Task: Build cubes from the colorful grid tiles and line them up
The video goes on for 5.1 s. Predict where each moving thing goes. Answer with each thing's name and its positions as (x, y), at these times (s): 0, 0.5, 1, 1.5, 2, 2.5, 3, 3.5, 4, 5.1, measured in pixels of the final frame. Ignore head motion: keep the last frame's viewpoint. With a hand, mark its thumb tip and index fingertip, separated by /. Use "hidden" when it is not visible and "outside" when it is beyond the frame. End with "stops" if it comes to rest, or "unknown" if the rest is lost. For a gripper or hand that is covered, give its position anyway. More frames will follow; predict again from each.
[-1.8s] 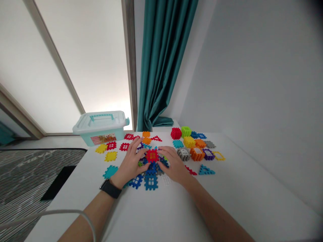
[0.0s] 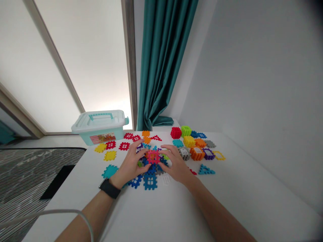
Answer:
red square window tile: (153, 157) (155, 159) (155, 160) (156, 161) (156, 163) (156, 159) (153, 156) (154, 159) (155, 157) (170, 139)
left hand: (148, 163)/(150, 151) (150, 162)/(150, 160) (149, 158)/(149, 162) (150, 158)/(149, 163) (149, 157)/(149, 161) (150, 160)/(151, 161) (149, 163)/(148, 153) (150, 166)/(150, 154) (150, 165)/(151, 152) (166, 145)/(167, 136)
right hand: (161, 161)/(158, 154) (162, 159)/(159, 159) (163, 155)/(163, 159) (162, 156)/(162, 160) (161, 158)/(161, 160) (163, 159)/(159, 159) (157, 165)/(156, 150) (157, 166)/(156, 152) (158, 164)/(155, 149) (178, 138)/(175, 133)

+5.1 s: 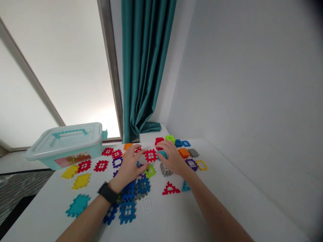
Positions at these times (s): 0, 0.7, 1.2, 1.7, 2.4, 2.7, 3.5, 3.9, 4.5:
red square window tile: (150, 155) (161, 140) stops
turquoise solid square tile: (100, 204) (100, 204) (100, 204) (100, 204) (100, 204) (100, 204) (100, 204) (100, 204) (105, 194)
left hand: (146, 162)/(147, 152) (158, 143)/(158, 137) (158, 142)/(157, 137) (158, 143)/(158, 139) (155, 145)/(154, 139) (144, 148)/(145, 145) (113, 177)/(117, 176) (111, 190)/(113, 185) (99, 214)/(108, 190)
right hand: (159, 153)/(155, 148) (170, 138)/(167, 134) (170, 137)/(167, 133) (169, 137)/(166, 134) (162, 143)/(158, 140) (153, 150)/(149, 145) (131, 178)/(126, 174) (124, 191)/(119, 184) (124, 191)/(118, 183)

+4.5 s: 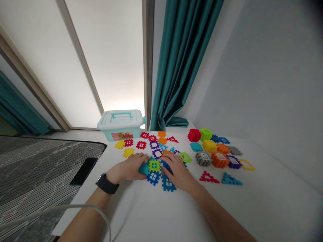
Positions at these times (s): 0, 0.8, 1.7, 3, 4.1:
turquoise solid square tile: (144, 169) (159, 160) (160, 163) (161, 161) (160, 160)
left hand: (145, 179)/(150, 164) (158, 167)/(161, 154) (156, 171)/(159, 157) (154, 167)/(159, 155) (153, 158)/(155, 158)
right hand: (165, 168)/(159, 160) (164, 167)/(162, 155) (166, 169)/(162, 158) (166, 168)/(163, 155) (167, 167)/(165, 158)

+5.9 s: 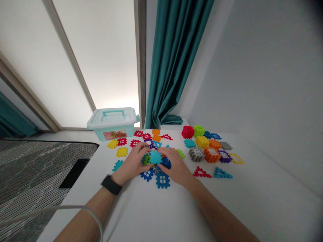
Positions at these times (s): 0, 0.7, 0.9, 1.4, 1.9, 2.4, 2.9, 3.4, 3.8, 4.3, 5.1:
turquoise solid square tile: (155, 157) (157, 160) (157, 161) (158, 162) (157, 159) (155, 157) (156, 159) (158, 157) (163, 152) (177, 144) (192, 140)
left hand: (151, 165)/(153, 153) (150, 158)/(150, 157) (150, 155)/(150, 159) (152, 157)/(151, 164) (152, 157)/(152, 160) (152, 163)/(151, 154) (151, 166)/(153, 154) (152, 164)/(154, 152) (158, 159)/(158, 148) (173, 149)/(172, 141) (188, 146)/(186, 139)
right hand: (160, 165)/(157, 154) (163, 158)/(160, 158) (163, 155)/(162, 158) (163, 154)/(163, 161) (163, 158)/(160, 160) (161, 162)/(157, 156) (160, 166)/(158, 153) (161, 164)/(160, 151) (168, 158)/(164, 146) (192, 136)/(188, 129) (203, 127)/(199, 120)

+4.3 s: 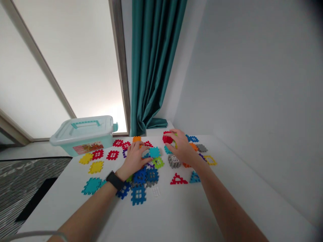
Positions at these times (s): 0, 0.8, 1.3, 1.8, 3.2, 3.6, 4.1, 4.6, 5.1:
turquoise solid square tile: (154, 153) (171, 146) (170, 146) (170, 147) hidden (167, 149) stops
lime green square window tile: (130, 178) (130, 178) (130, 178) (130, 178) (130, 178) (130, 178) (127, 176) (128, 170) (133, 166)
left hand: (151, 158)/(150, 149) (167, 152)/(165, 145) (167, 153)/(165, 146) (168, 153)/(165, 146) (139, 156)/(141, 154) (132, 170)/(133, 166) (121, 184)/(130, 175) (125, 179)/(128, 167) (128, 174)/(130, 164)
right hand: (167, 144)/(164, 137) (178, 133)/(175, 126) (178, 131)/(175, 125) (177, 132)/(175, 126) (154, 153)/(150, 147) (146, 168)/(140, 163) (141, 170)/(139, 164) (141, 170)/(138, 163) (137, 175)/(136, 161)

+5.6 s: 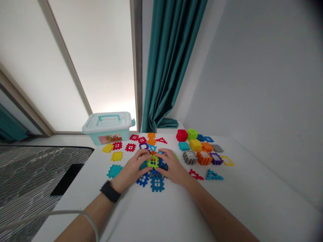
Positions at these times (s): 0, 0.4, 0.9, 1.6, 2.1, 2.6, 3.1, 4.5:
left hand: (150, 168)/(153, 159) (150, 169)/(153, 158) (146, 167)/(149, 156) (144, 160)/(145, 161) (147, 169)/(150, 158) (149, 169)/(150, 158) (149, 169)/(150, 158) (147, 158)/(147, 164)
right hand: (157, 169)/(154, 157) (157, 169)/(155, 157) (157, 169)/(156, 157) (157, 170)/(155, 156) (157, 171)/(155, 157) (157, 169)/(155, 156) (157, 168)/(155, 155) (158, 162)/(157, 164)

